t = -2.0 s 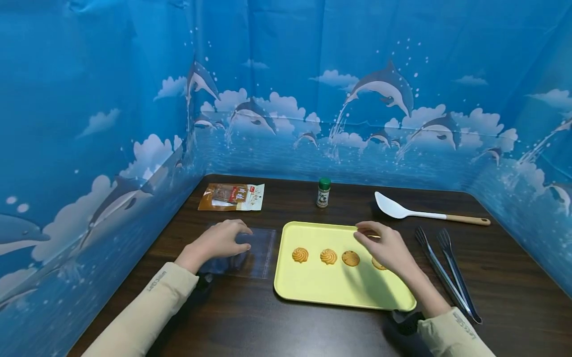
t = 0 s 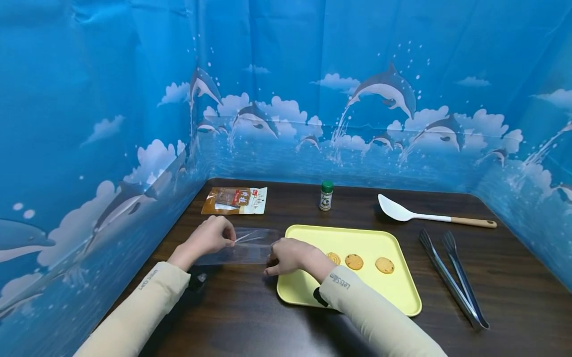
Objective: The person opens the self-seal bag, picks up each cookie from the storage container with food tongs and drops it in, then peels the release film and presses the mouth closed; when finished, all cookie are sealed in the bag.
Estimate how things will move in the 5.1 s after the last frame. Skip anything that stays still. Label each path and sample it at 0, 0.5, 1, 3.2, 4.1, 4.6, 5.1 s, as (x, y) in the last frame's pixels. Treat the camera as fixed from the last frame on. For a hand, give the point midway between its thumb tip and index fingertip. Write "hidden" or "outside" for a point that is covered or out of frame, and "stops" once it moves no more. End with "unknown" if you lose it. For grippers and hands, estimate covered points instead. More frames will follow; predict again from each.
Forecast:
metal food tongs: (454, 277) (454, 277) (454, 277) (453, 257) (343, 263) (332, 265) (327, 264)
right hand: (261, 271) (261, 271) (263, 262) (462, 277) (355, 275) (348, 277) (340, 271)

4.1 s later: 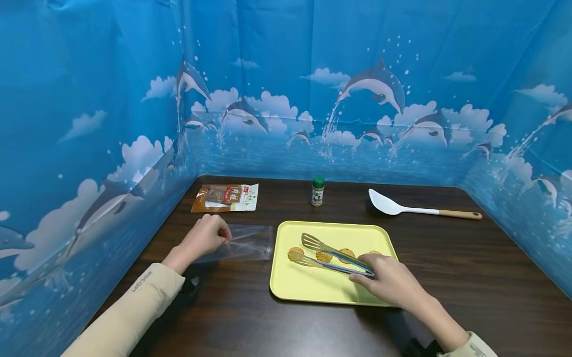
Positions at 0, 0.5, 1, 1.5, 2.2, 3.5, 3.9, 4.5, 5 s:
metal food tongs: (338, 261) (332, 261) (327, 259) (307, 253) (286, 254) (322, 250) (350, 252) (364, 267) (363, 265)
swirled butter cookie: (296, 255) (296, 255) (288, 250) (268, 246) (247, 253) (236, 255) stops
right hand: (348, 271) (340, 272) (333, 266) (311, 260) (288, 259) (329, 260) (357, 267) (372, 277) (370, 276)

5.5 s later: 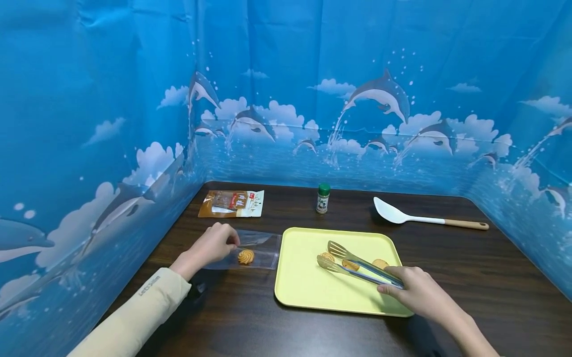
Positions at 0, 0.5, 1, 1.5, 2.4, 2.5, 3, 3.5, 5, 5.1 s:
metal food tongs: (366, 270) (361, 270) (350, 263) (327, 257) (293, 259) (289, 258) (293, 258) (341, 257) (387, 275) (384, 273)
swirled butter cookie: (326, 260) (322, 260) (311, 255) (288, 250) (256, 259) (253, 258) (242, 256) stops
right hand: (373, 282) (368, 282) (357, 278) (333, 266) (296, 267) (295, 268) (300, 265) (348, 267) (394, 286) (391, 285)

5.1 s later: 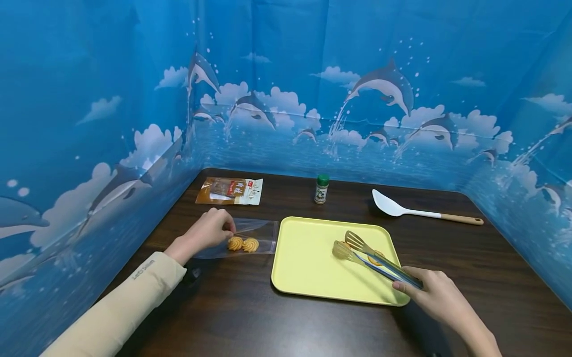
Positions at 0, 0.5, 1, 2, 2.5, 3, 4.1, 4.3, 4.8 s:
metal food tongs: (382, 265) (354, 251) (310, 246) (298, 246) (356, 246) (406, 263) (391, 260) (377, 255) (342, 246)
round chocolate chip cookie: (341, 250) (314, 238) (272, 241) (249, 242) stops
round chocolate chip cookie: (375, 258) (375, 258) (375, 258) (375, 258) (375, 258) (375, 258) (351, 244) (337, 238) (305, 234)
right hand: (388, 277) (358, 263) (314, 254) (303, 255) (363, 256) (419, 273) (400, 273) (385, 269) (348, 255)

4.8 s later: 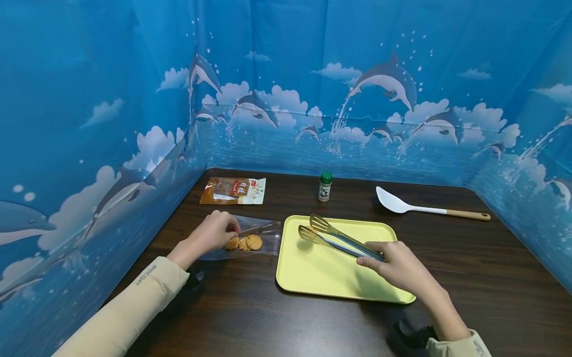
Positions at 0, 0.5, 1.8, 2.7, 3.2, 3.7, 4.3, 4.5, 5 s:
metal food tongs: (346, 244) (304, 243) (312, 241) hidden hidden (451, 265) stops
round chocolate chip cookie: (308, 233) (272, 239) (257, 245) stops
left hand: (233, 234) (230, 236) (232, 237) (233, 238) (230, 238) (231, 239) (230, 238) (231, 239) (265, 215)
right hand: (352, 253) (311, 253) (319, 253) unknown

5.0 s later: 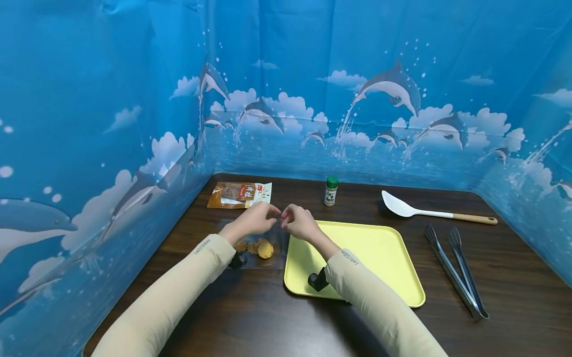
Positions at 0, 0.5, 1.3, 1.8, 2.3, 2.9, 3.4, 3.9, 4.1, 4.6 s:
thin release film strip: hidden hidden hidden hidden hidden (272, 249) (269, 274) (264, 339) (315, 310) (447, 266)
right hand: (279, 224) (276, 226) (273, 223) (273, 227) (273, 238) (264, 286) (261, 332) (273, 341) (336, 286) (443, 228)

